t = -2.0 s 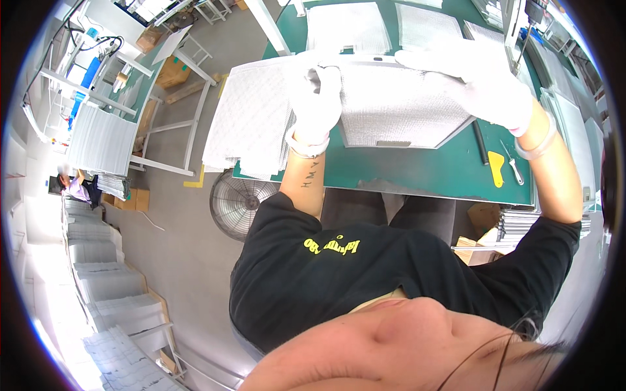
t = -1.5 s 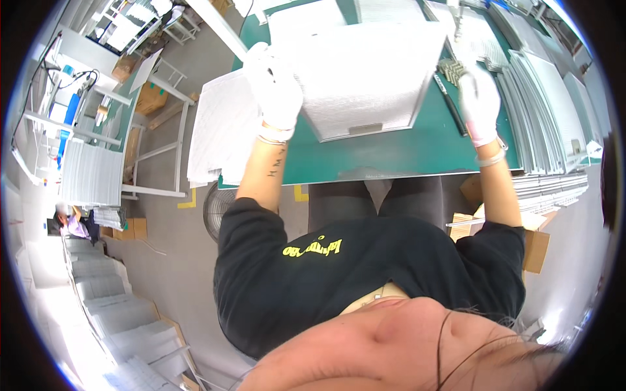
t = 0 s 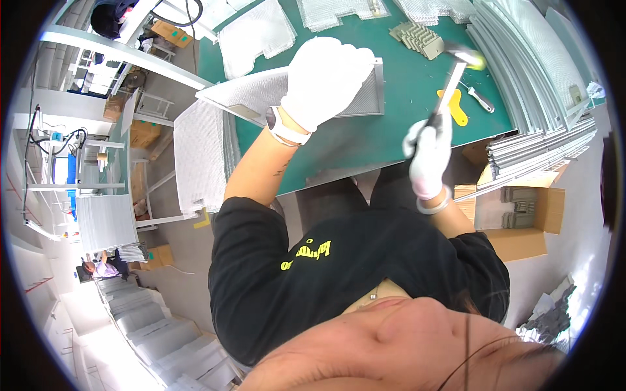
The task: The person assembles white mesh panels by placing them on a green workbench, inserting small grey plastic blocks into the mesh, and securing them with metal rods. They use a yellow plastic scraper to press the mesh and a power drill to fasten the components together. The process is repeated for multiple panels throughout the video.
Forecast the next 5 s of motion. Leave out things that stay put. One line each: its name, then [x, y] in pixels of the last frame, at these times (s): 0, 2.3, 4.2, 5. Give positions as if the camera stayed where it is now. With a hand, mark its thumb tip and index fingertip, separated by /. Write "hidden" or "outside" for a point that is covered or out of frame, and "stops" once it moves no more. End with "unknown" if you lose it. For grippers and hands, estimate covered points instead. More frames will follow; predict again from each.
mallet with yellow-green tip: [446, 98] [412, 93] stops
power drill with grey screw feeder: hidden [283, 14] outside [320, 1]
left hand: [362, 68]/[364, 59] [385, 59]/[382, 55] [388, 68]/[376, 69] [389, 64]/[382, 50]

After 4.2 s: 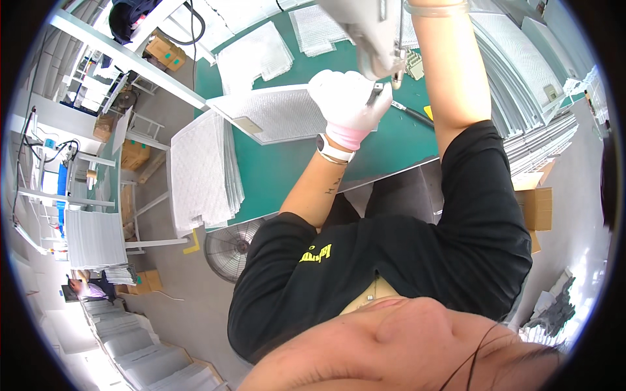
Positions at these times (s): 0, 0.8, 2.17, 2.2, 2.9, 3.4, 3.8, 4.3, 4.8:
metal-framed mesh filter panel: [291, 112] [285, 102] [293, 112] [293, 112] [321, 176] [323, 181] [367, 204] [369, 206] [383, 211]
power drill with grey screw feeder: [372, 24] [338, 26] [300, 51] [305, 49] [336, 40] [326, 44] [337, 75] [340, 104] [351, 117]
left hand: [382, 86]/[372, 87] [383, 83]/[377, 70] [380, 88]/[378, 80] [382, 89]/[379, 82] [339, 234]/[332, 235] [299, 146]/[272, 129] [364, 173]/[354, 163] [378, 192]/[369, 178] [389, 201]/[390, 177]

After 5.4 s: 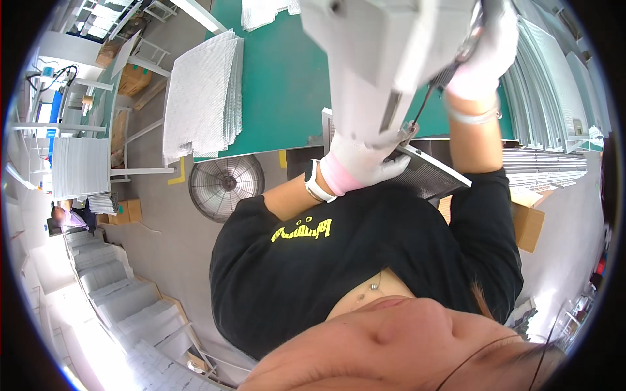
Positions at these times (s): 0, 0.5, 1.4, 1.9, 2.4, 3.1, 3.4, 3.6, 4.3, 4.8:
metal-framed mesh filter panel: [413, 169] [405, 154] [572, 94] [561, 75] [554, 57] hidden hidden hidden hidden hidden
power drill with grey screw feeder: [401, 54] [391, 14] outside stops
notched mesh sheet: [196, 96] [196, 96] [196, 96] [196, 96] [196, 96] [203, 100] [205, 97] [207, 99] [275, 50] [326, 85]
left hand: [402, 158]/[408, 131] [394, 134]/[389, 113] [227, 139]/[215, 117] [226, 151]/[228, 125] [225, 151]/[228, 127] [229, 156]/[221, 139] [237, 142]/[209, 139] [235, 143]/[211, 145] [259, 149]/[239, 121] [333, 114]/[321, 87]
right hand: outside [452, 102]/[441, 29] [579, 136]/[579, 135] [544, 92]/[548, 80] [356, 102]/[343, 86] [338, 127]/[325, 111] [315, 139]/[305, 126] [315, 155]/[303, 144] [390, 100]/[394, 80] [366, 80]/[357, 65]

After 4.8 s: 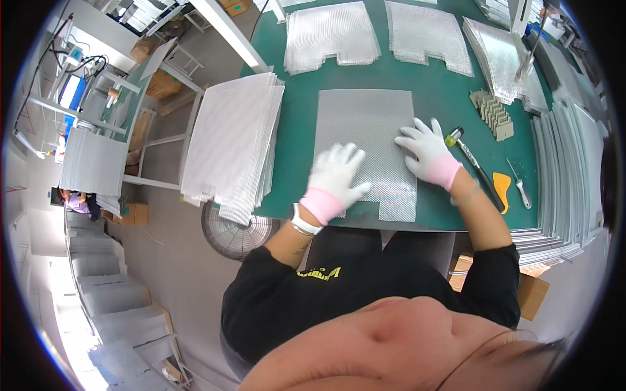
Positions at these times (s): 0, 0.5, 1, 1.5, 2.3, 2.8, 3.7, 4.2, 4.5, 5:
notched mesh sheet: [331, 34] [329, 35] [329, 27] [355, 110] [368, 149] [369, 147] [376, 138] stops
notched mesh sheet: [427, 34] [427, 34] [427, 34] [427, 34] hidden hidden [430, 41] [407, 31] [396, 30] [391, 32]
left hand: [369, 190]/[360, 157] [364, 191]/[349, 155] [366, 187]/[352, 150] [299, 171]/[302, 143] [338, 188]/[314, 162] [334, 189]/[312, 159] [342, 190]/[327, 154] [338, 196]/[326, 164] [342, 201]/[337, 170] [353, 207]/[349, 178]
right hand: [407, 153]/[400, 135] [364, 54]/[370, 50] outside [429, 146]/[435, 118] [413, 196]/[420, 176] [418, 194]/[422, 176] [443, 21]/[458, 19] [438, 25]/[440, 35] [407, 44]/[421, 38] [410, 45]/[419, 37]

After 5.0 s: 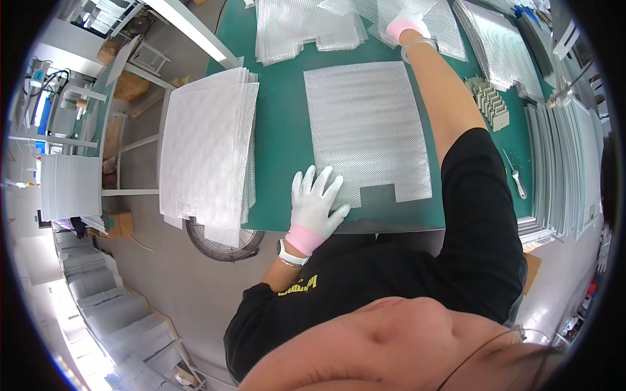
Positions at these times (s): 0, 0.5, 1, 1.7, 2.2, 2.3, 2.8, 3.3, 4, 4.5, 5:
notched mesh sheet: [377, 12] [383, 8] [404, 9] [369, 130] [364, 137] [364, 136] [363, 135] [364, 132] [364, 135] hidden hidden
notched mesh sheet: hidden hidden hidden hidden hidden hidden hidden [423, 41] [405, 29] [377, 135] [370, 136]
left hand: [345, 207]/[338, 177] [347, 206]/[340, 177] [343, 202]/[338, 177] [342, 180]/[314, 142] [339, 172]/[317, 139] [340, 174]/[317, 141] [336, 173]/[323, 142] [352, 183]/[340, 149] [330, 174]/[313, 143] [314, 169]/[304, 138] [331, 177]/[304, 149]
right hand: [396, 25]/[405, 16] [405, 6]/outside outside [416, 166]/[433, 123] [404, 160]/[419, 121] [404, 161]/[420, 122] [407, 163]/[410, 134] [390, 177]/[392, 121] outside [439, 166]/[463, 130] [423, 180]/[431, 155]

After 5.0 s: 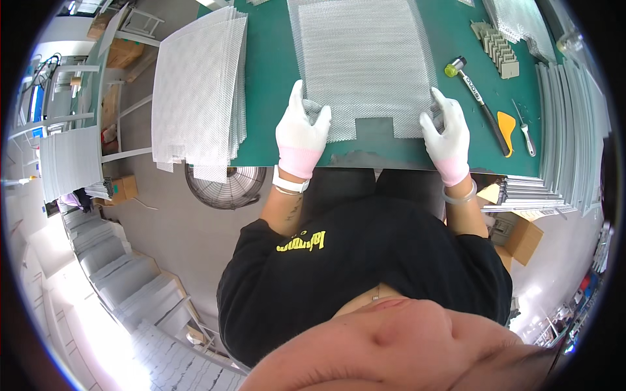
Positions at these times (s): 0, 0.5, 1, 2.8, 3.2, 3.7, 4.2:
notched mesh sheet: [520, 22] [520, 22] [520, 22] [517, 13] [500, 17] [353, 52] [352, 72]
left hand: [325, 110]/[296, 82] [327, 110]/[299, 84] [325, 105]/[315, 75] [353, 120]/[338, 86] [375, 108]/[378, 74] [303, 98]/[295, 78] [291, 103]/[278, 80]
right hand: [424, 117]/[433, 91] [417, 117]/[426, 92] [489, 25]/[508, 21] [535, 9]/[532, 2] [480, 39]/[477, 23] [425, 161]/[411, 136] [472, 106]/[499, 74]

